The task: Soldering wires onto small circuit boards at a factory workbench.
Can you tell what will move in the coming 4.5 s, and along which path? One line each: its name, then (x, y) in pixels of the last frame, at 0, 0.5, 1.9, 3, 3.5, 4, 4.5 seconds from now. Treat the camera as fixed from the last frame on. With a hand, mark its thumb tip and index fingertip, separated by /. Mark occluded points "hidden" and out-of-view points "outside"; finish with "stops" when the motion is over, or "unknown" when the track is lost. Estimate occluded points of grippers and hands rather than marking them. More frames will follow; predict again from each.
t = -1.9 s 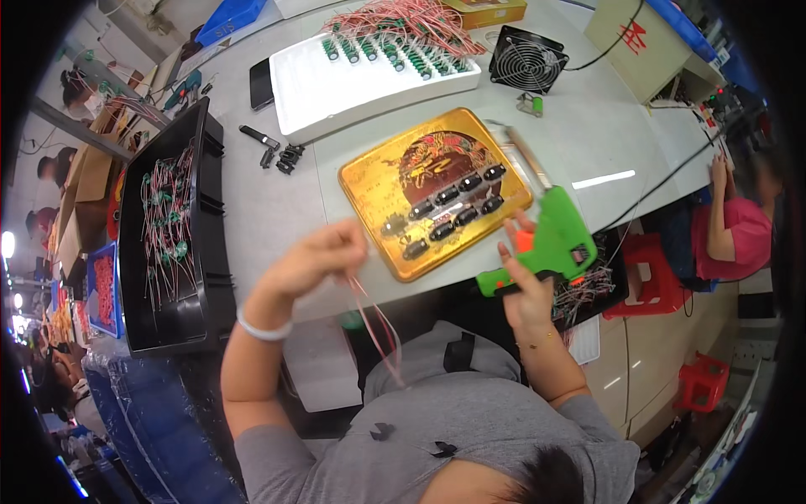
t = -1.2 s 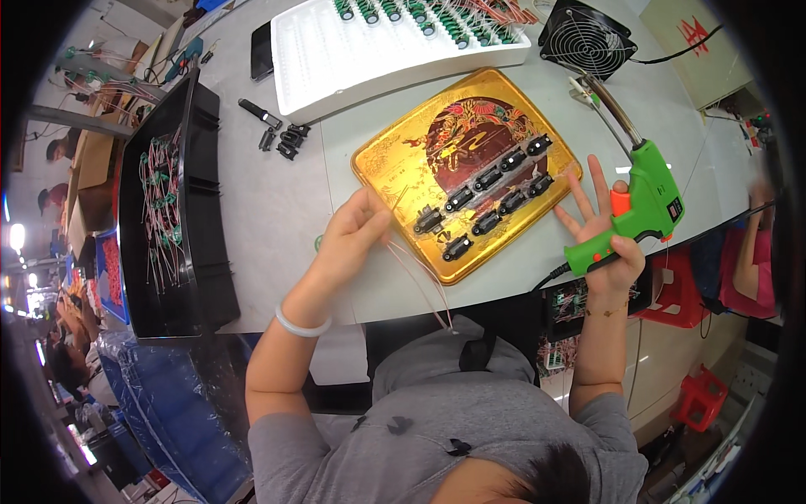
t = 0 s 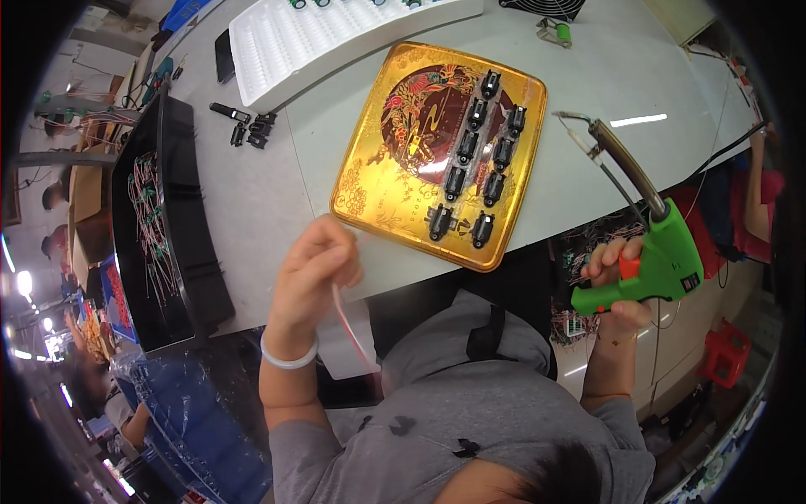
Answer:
green soldering gun: (667, 256) (622, 291) (606, 299) (604, 298) (630, 300) (631, 289) (630, 286)
small green circuit board with red and white wires: (338, 287) (432, 278) (449, 263) hidden hidden (450, 265) (450, 265)
left hand: (334, 250)/(335, 256) (446, 251)/(439, 250) (451, 235)/(445, 232) unknown
right hand: (619, 313)/(625, 251) (585, 340)/(583, 291) (596, 340)/(568, 325) (589, 343)/(564, 329) (616, 346)/(584, 313) (622, 338)/(587, 299) (621, 335)/(587, 297)

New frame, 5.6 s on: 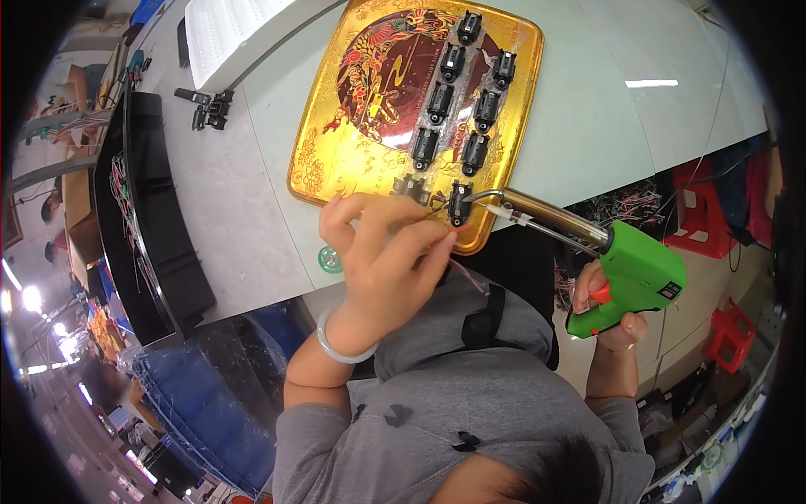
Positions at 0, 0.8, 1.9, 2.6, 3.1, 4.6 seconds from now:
green soldering gun: (639, 266) (652, 261) (637, 252) (635, 261) (632, 278) (659, 244)
right hand: (633, 326)/(591, 282) (647, 315)/(605, 280) (636, 302)/(599, 287) (625, 309)/(600, 295) (612, 321)/(593, 300) (650, 300)/(614, 251)

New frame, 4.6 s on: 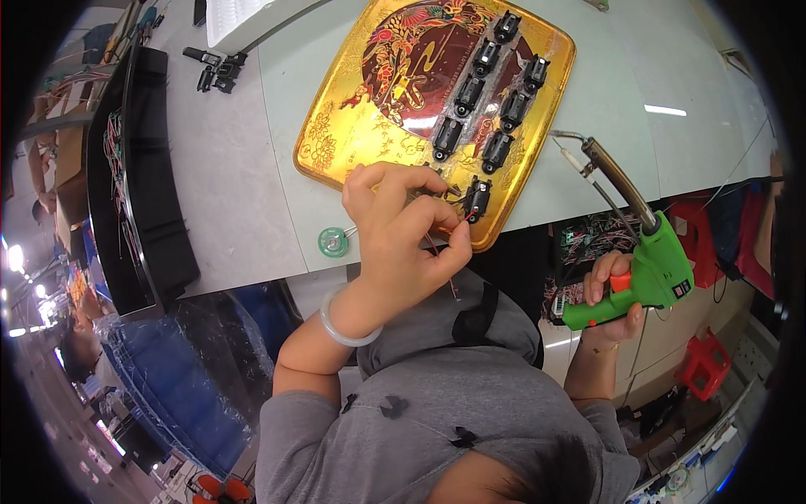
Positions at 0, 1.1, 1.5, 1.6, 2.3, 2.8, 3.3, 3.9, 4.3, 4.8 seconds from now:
green soldering gun: (659, 265) (644, 157) (639, 140) (644, 151) (651, 167) (657, 131) (652, 127) stops
small green circuit board with red and white wires: (435, 243) (91, 309) (135, 173) (152, 150) hidden hidden hidden hidden hidden hidden
small black plastic holder: (476, 198) (117, 310) hidden hidden hidden hidden hidden hidden hidden hidden
left hand: (453, 229)/(448, 223) (79, 294)/(79, 286) (136, 143)/(141, 146) (151, 123)/(157, 126) (283, 210)/(275, 169) outside outside unknown
right hand: (645, 317)/(615, 266) (634, 199)/(598, 141) (630, 189)/(596, 133) (633, 196)/(602, 139) (622, 232)/(595, 161) (643, 174)/(611, 123) (641, 173)/(606, 124) (638, 162)/(605, 118) (637, 155)/(607, 114) (633, 155)/(604, 115)

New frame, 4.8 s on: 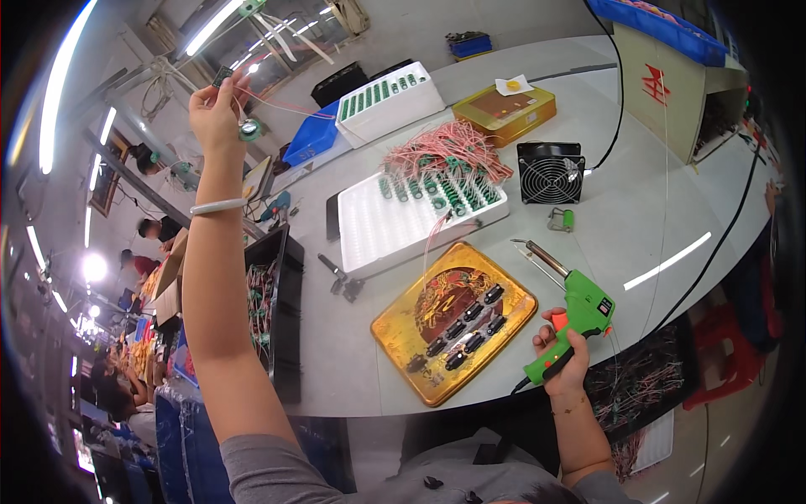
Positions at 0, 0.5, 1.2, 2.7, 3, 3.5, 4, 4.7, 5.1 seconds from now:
green soldering gun: (586, 302) (589, 306) (590, 306) (452, 154) (446, 154) (431, 154) stops
small green circuit board with red and white wires: (224, 78) (285, 146) (204, 141) (328, 218) (351, 210) (352, 207) (349, 203) (343, 204) (346, 209)
left hand: (225, 81)/(214, 90) (286, 147)/(278, 146) (207, 143)/(200, 151) (328, 223)/(321, 212) (376, 216)/(374, 204) (384, 204)/(383, 204) (379, 201)/(381, 192) (365, 201)/(377, 200) (367, 206)/(381, 205)
right hand: (572, 331)/(556, 312) (573, 334)/(559, 314) (574, 336)/(560, 312) (397, 214)/(423, 180) (397, 215)/(421, 183) (391, 213)/(409, 191) (391, 217)/(412, 187) (398, 220)/(419, 182) (392, 222)/(412, 182)

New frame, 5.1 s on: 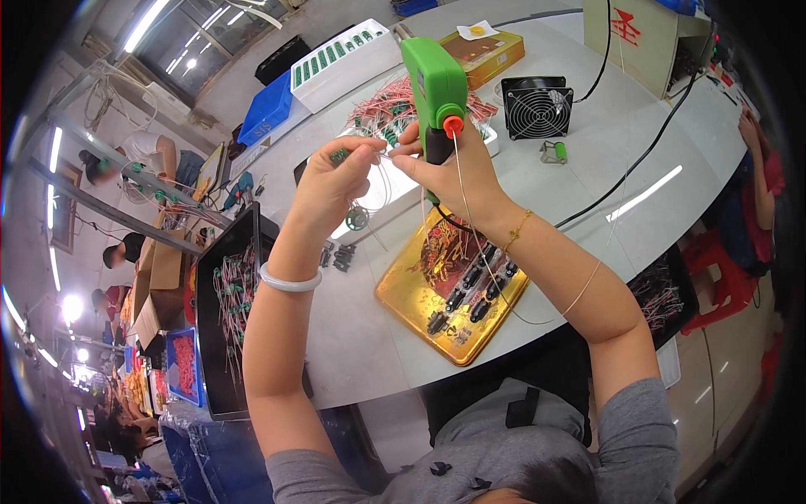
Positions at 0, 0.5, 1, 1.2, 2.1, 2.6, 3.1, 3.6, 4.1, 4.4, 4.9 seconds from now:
green soldering gun: (436, 82) (434, 81) (432, 83) (425, 83) (479, 37) (712, 157) (639, 329) (582, 346) (585, 328) (582, 335) (568, 359)
small green circuit board with red and white wires: (340, 156) (353, 159) (356, 168) (349, 161) (298, 138) (294, 267) (497, 384) (530, 386) (507, 375) (505, 393) (495, 398)
left hand: (364, 149)/(380, 147) (382, 156)/(391, 154) (383, 166)/(383, 165) (381, 170)/(378, 170) (316, 139)/(305, 132) (280, 261)/(301, 251) (487, 379)/(514, 343) (521, 382)/(544, 345) (494, 370)/(516, 343) (502, 401)/(505, 381) (509, 407)/(505, 401)
right hand: (398, 163)/(415, 116) (396, 168)/(410, 123) (401, 168)/(415, 125) (402, 171)/(411, 124) (427, 84)/(443, 66) (660, 206)/(666, 147) (561, 387)/(583, 322) (531, 394)/(539, 349) (537, 382)/(542, 336) (539, 382)/(544, 335) (536, 399)/(534, 354)

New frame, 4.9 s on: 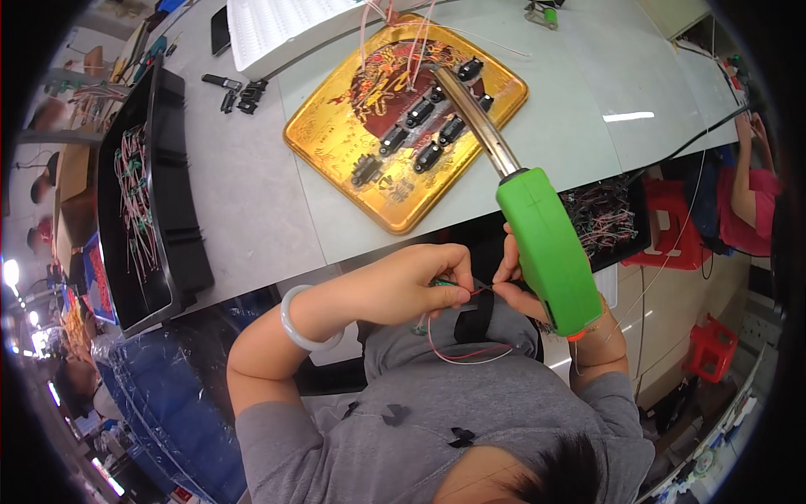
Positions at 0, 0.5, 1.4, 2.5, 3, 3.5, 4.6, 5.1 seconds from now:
green soldering gun: (549, 246) (601, 199) (632, 175) (599, 233) (598, 226) (592, 226) (591, 242) (591, 221)
gold decorated tin lid: (403, 122) (403, 122) (434, 106) (425, 118) stops
small green circuit board with red and white wires: (446, 285) (283, 139) (379, 156) (437, 167) (440, 163) (439, 161) stops
left hand: (465, 299)/(458, 291) (310, 139)/(304, 140) (410, 141)/(403, 139) (455, 150)/(448, 150) stops
right hand: (500, 293)/(504, 230) (544, 270)/(549, 192) (601, 234)/(587, 177) (579, 274)/(557, 257) (579, 268)/(557, 256) (571, 264)/(552, 257) (564, 277)/(541, 254) (590, 260)/(553, 244)

